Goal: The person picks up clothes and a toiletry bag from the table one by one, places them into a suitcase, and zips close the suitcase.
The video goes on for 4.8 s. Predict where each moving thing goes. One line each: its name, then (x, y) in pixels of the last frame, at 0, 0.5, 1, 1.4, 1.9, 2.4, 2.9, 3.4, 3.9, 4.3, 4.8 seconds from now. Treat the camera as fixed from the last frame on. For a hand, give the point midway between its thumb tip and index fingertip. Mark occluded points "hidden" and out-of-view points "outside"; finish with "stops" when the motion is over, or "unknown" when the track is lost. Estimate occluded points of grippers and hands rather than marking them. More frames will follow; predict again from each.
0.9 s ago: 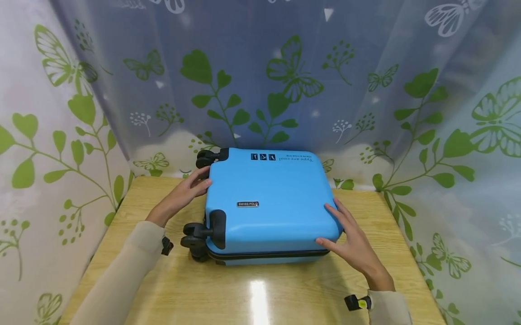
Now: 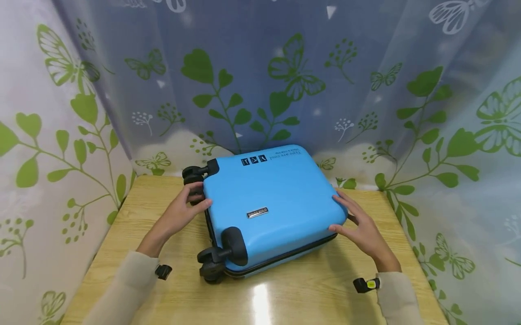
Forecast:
blue hard-shell suitcase: (270, 207) (271, 207) (270, 207) (270, 208) (265, 209) (261, 211) stops
left hand: (210, 189) (207, 184) (214, 165) (216, 166) (205, 179) (197, 190) (201, 184) (205, 180) (204, 183) (202, 191) (202, 199)
right hand: (329, 209) (333, 209) (329, 216) (327, 217) (325, 210) (321, 198) (319, 198) (307, 217) (307, 216) (308, 207) (309, 197)

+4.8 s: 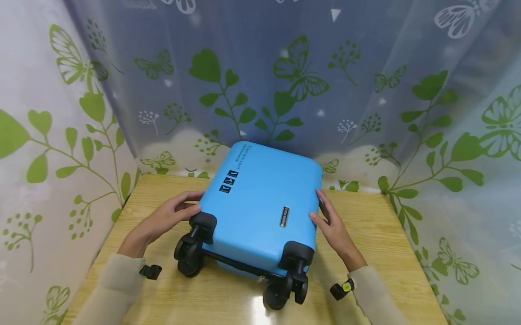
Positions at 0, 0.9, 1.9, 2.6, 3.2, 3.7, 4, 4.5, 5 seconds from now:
left hand: (206, 198) (208, 206) (231, 214) (279, 259) (273, 271) (273, 276) (275, 279) (274, 277) (258, 274)
right hand: (312, 199) (309, 186) (298, 211) (294, 223) (288, 229) (286, 230) stops

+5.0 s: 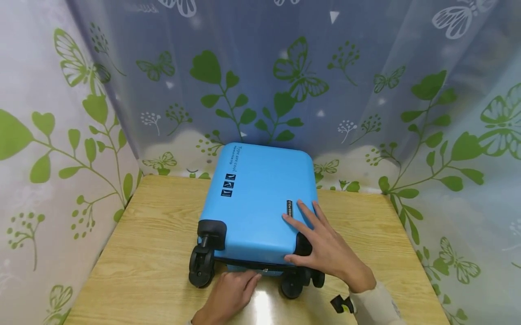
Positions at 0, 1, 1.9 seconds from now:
left hand: (258, 274) (196, 260) (196, 228)

